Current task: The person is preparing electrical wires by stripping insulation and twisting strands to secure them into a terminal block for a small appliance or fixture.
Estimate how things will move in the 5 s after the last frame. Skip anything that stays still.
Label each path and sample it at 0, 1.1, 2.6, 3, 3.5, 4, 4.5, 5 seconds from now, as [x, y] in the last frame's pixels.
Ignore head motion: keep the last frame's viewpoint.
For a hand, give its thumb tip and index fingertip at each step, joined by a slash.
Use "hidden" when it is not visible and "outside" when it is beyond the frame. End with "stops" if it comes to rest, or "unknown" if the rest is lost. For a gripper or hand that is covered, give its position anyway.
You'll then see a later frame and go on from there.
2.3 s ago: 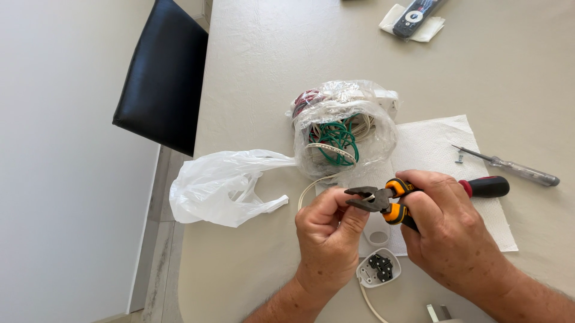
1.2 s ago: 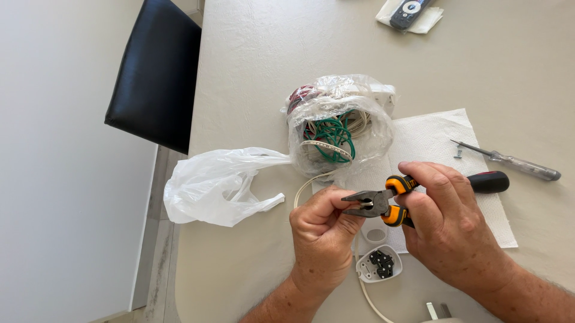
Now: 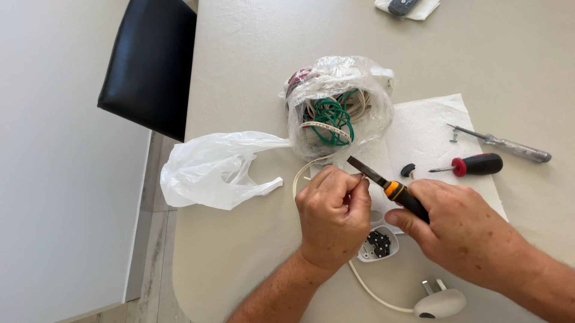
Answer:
orange and black pliers: [394, 190] [396, 190] [395, 184] [404, 187] [449, 197] [470, 223] [407, 165] [385, 166]
white two-core electrical cord: [359, 181] [365, 186] [349, 258] [348, 256] [372, 177] [371, 194] [341, 190] [342, 202]
white three-pin plug: [440, 303] [440, 303] [440, 303] [440, 303] [440, 303] [440, 303] [432, 298] [425, 299]
left hand: [355, 180]/[351, 200] [353, 183]/[352, 205] [364, 175]/[353, 191] [372, 179]/[361, 192] [370, 176]/[358, 193] [346, 173]/[359, 187] [347, 192]/[352, 189] [362, 185]/[366, 192]
right hand: [389, 218]/[420, 219] [393, 212]/[433, 228] [441, 219]/[430, 213] [452, 217]/[446, 215] [496, 229]/[486, 228] [529, 257]/[504, 252] [405, 199]/[401, 198] [383, 192]/[387, 198]

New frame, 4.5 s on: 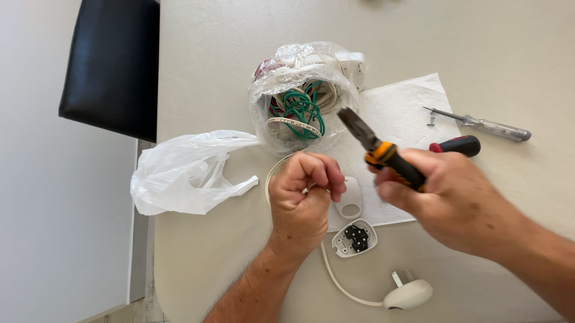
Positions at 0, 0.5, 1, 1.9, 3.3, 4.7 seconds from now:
orange and black pliers: [382, 154] [359, 157] [360, 156] [368, 172] [362, 182] [363, 182]
white two-core electrical cord: [311, 188] [311, 201] [326, 193] [328, 227] [311, 203] [313, 199]
white three-pin plug: [408, 294] [403, 297] [405, 298] [391, 314] [363, 313] [363, 313]
left hand: [319, 188]/[321, 186] [331, 181]/[335, 189] [344, 179]/[356, 181] [329, 179]/[335, 172] [326, 175]/[335, 183] [328, 175]/[337, 181]
right hand: [382, 190]/[378, 189] [358, 185]/[363, 190] [367, 175]/[374, 166] [376, 183]/[377, 172] [363, 209]/[364, 213] [366, 213]/[369, 208]

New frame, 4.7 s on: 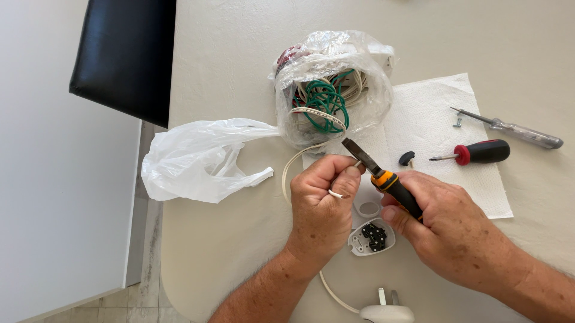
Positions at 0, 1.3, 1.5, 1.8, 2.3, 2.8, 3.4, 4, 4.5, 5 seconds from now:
orange and black pliers: [385, 180] [399, 188] [400, 189] [400, 190] [400, 193] [396, 186] [422, 199] [466, 201] [529, 197] [529, 197]
white two-core electrical cord: [335, 194] [361, 215] [361, 216] [361, 216] [361, 216] [365, 207] [374, 223] [356, 206] [340, 196] [357, 212]
white three-pin plug: [387, 313] [387, 313] [387, 313] [387, 313] [387, 313] [384, 312] [360, 307] [352, 306] stops
left hand: [353, 170]/[362, 177] [361, 180]/[356, 192] [361, 183]/[356, 194] [360, 183]/[356, 194] [360, 182]/[355, 196] [362, 176]/[362, 185] [372, 200]/[371, 210] [373, 183]/[366, 197] [371, 186]/[370, 207] [384, 196]/[374, 211]
right hand: [386, 211]/[389, 207] [399, 213]/[439, 227] [403, 214]/[442, 228] [402, 214]/[439, 228] [401, 216]/[434, 230] [397, 216]/[411, 205] [475, 231]/[454, 228] [508, 230]/[496, 211] [398, 196]/[398, 168] [398, 197]/[424, 209]

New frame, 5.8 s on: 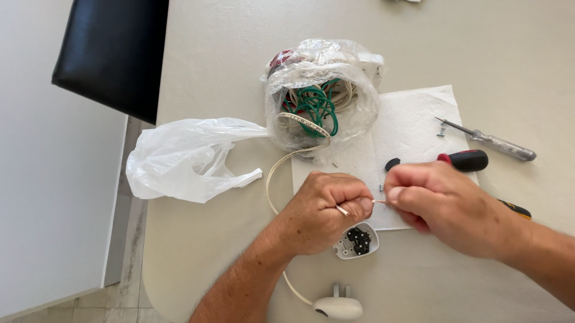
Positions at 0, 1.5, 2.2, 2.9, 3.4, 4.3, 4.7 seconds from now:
white two-core electrical cord: [343, 211] [358, 218] [354, 202] [349, 190] [351, 191] stops
left hand: [364, 205]/[360, 219] [368, 199]/[357, 213] [373, 210]/[364, 206] [373, 195]/[359, 208] [373, 198]/[363, 206] [371, 194]/[362, 205] [368, 197]/[363, 200]
right hand: [392, 195]/[411, 217] [383, 201]/[398, 213] [390, 207]/[390, 203] [400, 206]/[392, 201] [394, 198]/[405, 215] [384, 206]/[392, 181] [387, 198]/[394, 211]

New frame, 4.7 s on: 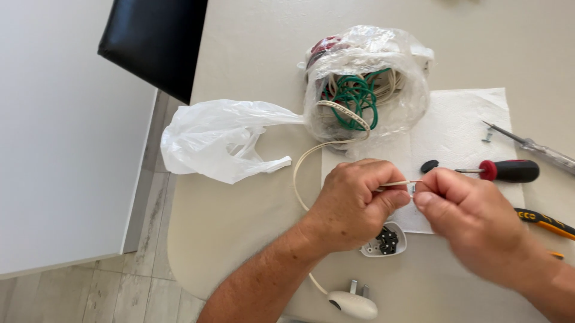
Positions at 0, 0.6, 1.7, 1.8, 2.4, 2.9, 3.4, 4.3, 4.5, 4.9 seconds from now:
white two-core electrical cord: [388, 185] [363, 165] [373, 206] [368, 183] [320, 214] [327, 204] [330, 207] [331, 204] [332, 202] [333, 212]
left hand: [404, 195]/[398, 197] [384, 170]/[376, 177] [387, 222]/[382, 225] [391, 199]/[386, 199] [343, 142]/[345, 134] [335, 133]/[338, 129] [327, 124]/[328, 123] [332, 126]/[331, 122] [335, 127]/[324, 115] [352, 136]/[322, 137]
right hand: [420, 199]/[426, 213] [411, 237]/[427, 231] [392, 263]/[392, 228] [394, 262]/[391, 228] [387, 296]/[390, 255] [369, 308]/[369, 290] [340, 317]/[351, 313] [339, 315]/[352, 308] stops

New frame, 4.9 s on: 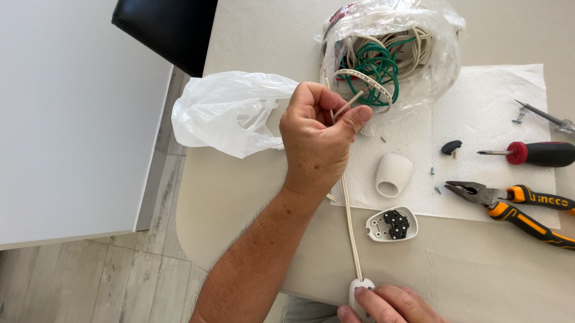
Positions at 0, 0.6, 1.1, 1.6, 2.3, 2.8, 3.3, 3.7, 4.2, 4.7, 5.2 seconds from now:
white two-core electrical cord: [345, 188] [374, 175] [338, 184] [377, 252] [381, 250] [385, 248] [380, 233] [366, 247] [364, 251] [362, 247] [373, 254]
white three-pin plug: [361, 295] [357, 292] [342, 285] [364, 309] hidden hidden [361, 285] stops
left hand: [370, 108]/[337, 108] [348, 99]/[347, 100] [354, 109]/[362, 121] [392, 230]/[376, 245] [395, 234]/[386, 236] [401, 224]/[392, 236] [412, 217]/[402, 227] [403, 234]/[386, 249] [403, 236]/[392, 243] [401, 233]/[386, 244] [398, 230]/[389, 241]
right hand: [344, 296]/[360, 288] [338, 293]/[353, 283] [337, 297]/[324, 293] [337, 303]/[365, 262] [373, 295]/[365, 266] [371, 286]/[362, 266] [397, 296]/[417, 271] [448, 257]/[431, 241] [427, 256]/[431, 267] [420, 253]/[434, 249] [435, 224]/[439, 247]

